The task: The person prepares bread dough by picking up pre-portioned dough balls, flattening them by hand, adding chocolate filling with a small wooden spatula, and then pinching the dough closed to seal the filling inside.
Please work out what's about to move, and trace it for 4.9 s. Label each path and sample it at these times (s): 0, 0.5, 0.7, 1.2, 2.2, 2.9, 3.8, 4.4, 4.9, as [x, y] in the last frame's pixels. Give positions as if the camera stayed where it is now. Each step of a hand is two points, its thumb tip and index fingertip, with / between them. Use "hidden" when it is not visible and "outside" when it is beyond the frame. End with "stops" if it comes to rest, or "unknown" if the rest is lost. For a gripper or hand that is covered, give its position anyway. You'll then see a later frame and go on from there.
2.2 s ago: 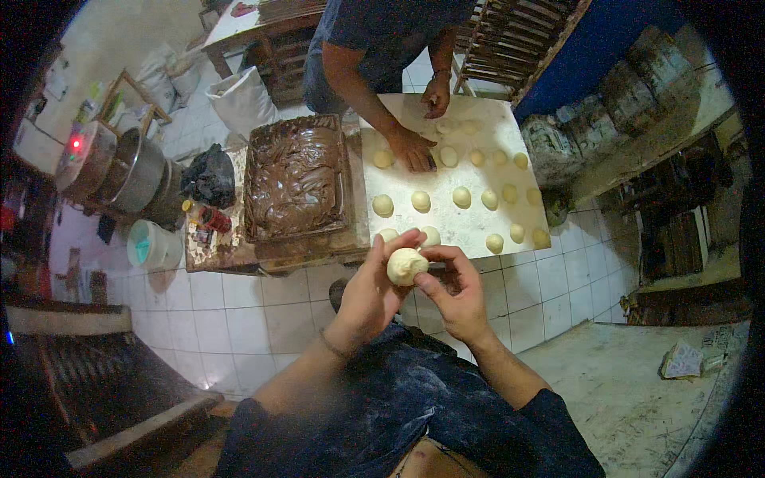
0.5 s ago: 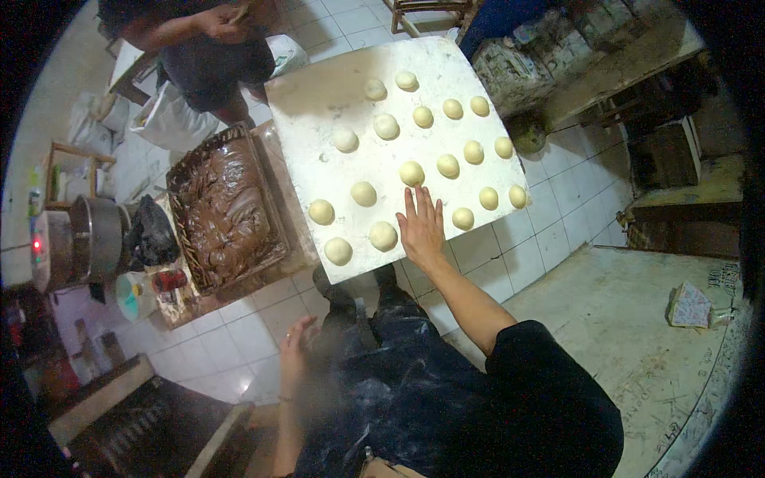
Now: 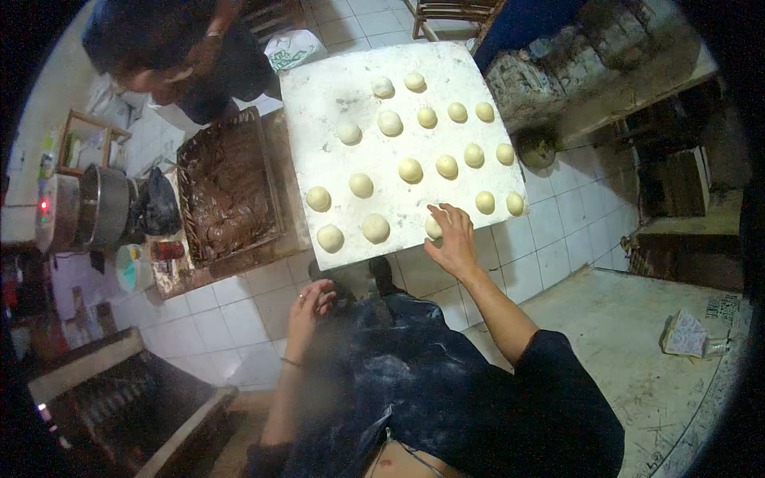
round sealed dough ball: [435, 226] [420, 220] stops
pale dough piece: [457, 220] [459, 218] [459, 217] [361, 250] [349, 277] [290, 288] [194, 283] [188, 281] [180, 242]
small chocolate-coated spatula: hidden hidden hidden hidden hidden hidden [229, 238] [231, 244] [212, 225]
left hand: [313, 287]/[325, 283] [322, 287]/[331, 284] [325, 288]/[333, 281] [365, 254]/[361, 243] [349, 283]/[342, 274] [301, 290]/[304, 268] [193, 278]/[201, 268] [188, 279]/[193, 271] [164, 239]/[189, 224]
right hand: [436, 236]/[437, 207] [433, 226]/[434, 200] [459, 218]/[458, 201] [368, 261]/[361, 235] [360, 280]/[361, 272] [289, 280]/[287, 268] [241, 238]/[235, 232] [238, 236]/[238, 240] [211, 217]/[214, 215]

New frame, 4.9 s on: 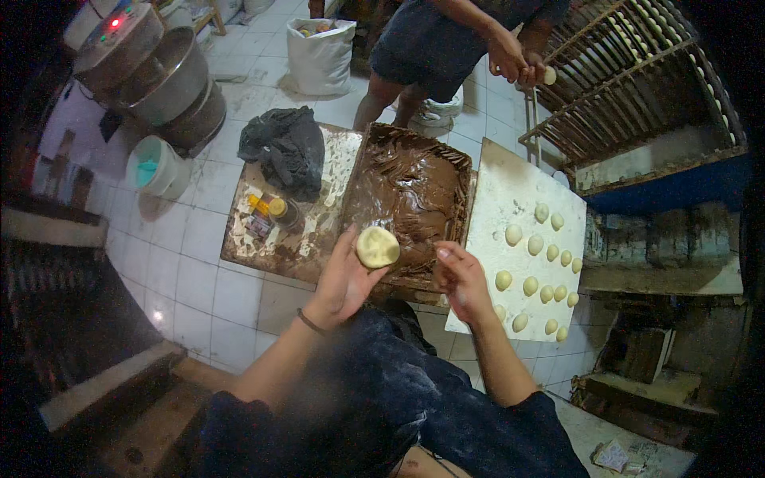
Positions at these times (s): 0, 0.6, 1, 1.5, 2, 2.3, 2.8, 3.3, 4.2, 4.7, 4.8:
pale dough piece: [378, 247] [374, 266] [372, 266] [409, 284] [407, 284] [407, 282] [418, 296] [413, 288] [411, 278] [420, 294] [425, 301]
small chocolate-coated spatula: [428, 257] [395, 282] [431, 287] hidden hidden hidden hidden hidden hidden hidden hidden
left hand: [349, 225]/[383, 229] [357, 242]/[379, 247] [347, 244]/[373, 251] [388, 295]/[406, 261] [383, 276]/[392, 256] [368, 269]/[372, 261] [402, 305]/[416, 281] [395, 295]/[401, 262] [380, 273]/[377, 253] [403, 296]/[404, 281] [409, 303]/[411, 288]
right hand: [439, 251]/[432, 248] [428, 299]/[422, 287] [450, 293]/[452, 284] [425, 303]/[427, 269] [426, 297]/[428, 278] [437, 305]/[437, 289] [428, 312]/[436, 260] [433, 295]/[438, 264] [430, 300]/[433, 282] [443, 306]/[446, 286] [439, 304]/[444, 288]

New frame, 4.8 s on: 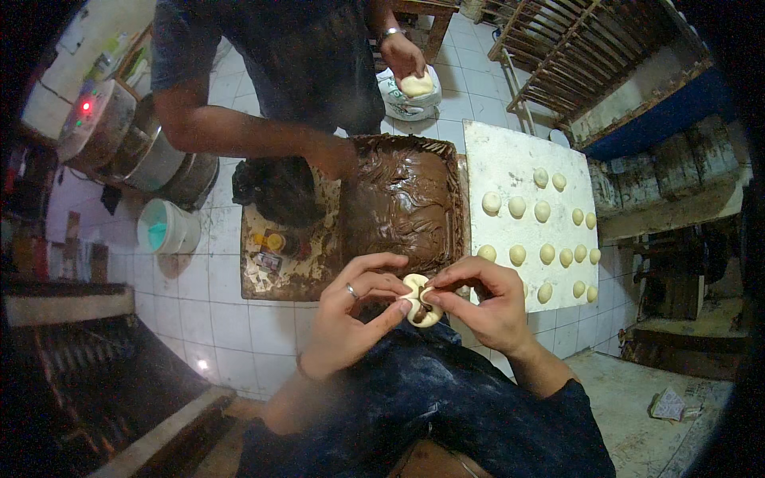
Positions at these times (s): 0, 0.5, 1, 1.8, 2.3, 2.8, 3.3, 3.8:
pale dough piece: [420, 300] [413, 294] [408, 292] [410, 291] [405, 288] [402, 300] [377, 280] [390, 260]
left hand: [405, 305]/[404, 291] [397, 301]/[399, 265] [395, 303]/[393, 285] [407, 312]/[395, 263] [420, 315]/[414, 259] [411, 305]/[419, 281] [380, 287]/[386, 263] [378, 273]/[392, 238]
right hand: [434, 300]/[436, 284] [446, 306]/[451, 265] [446, 306]/[445, 291] [434, 306]/[437, 277] [432, 297]/[434, 277] [431, 315]/[431, 298] [487, 257]/[455, 241] [454, 255]/[450, 230]

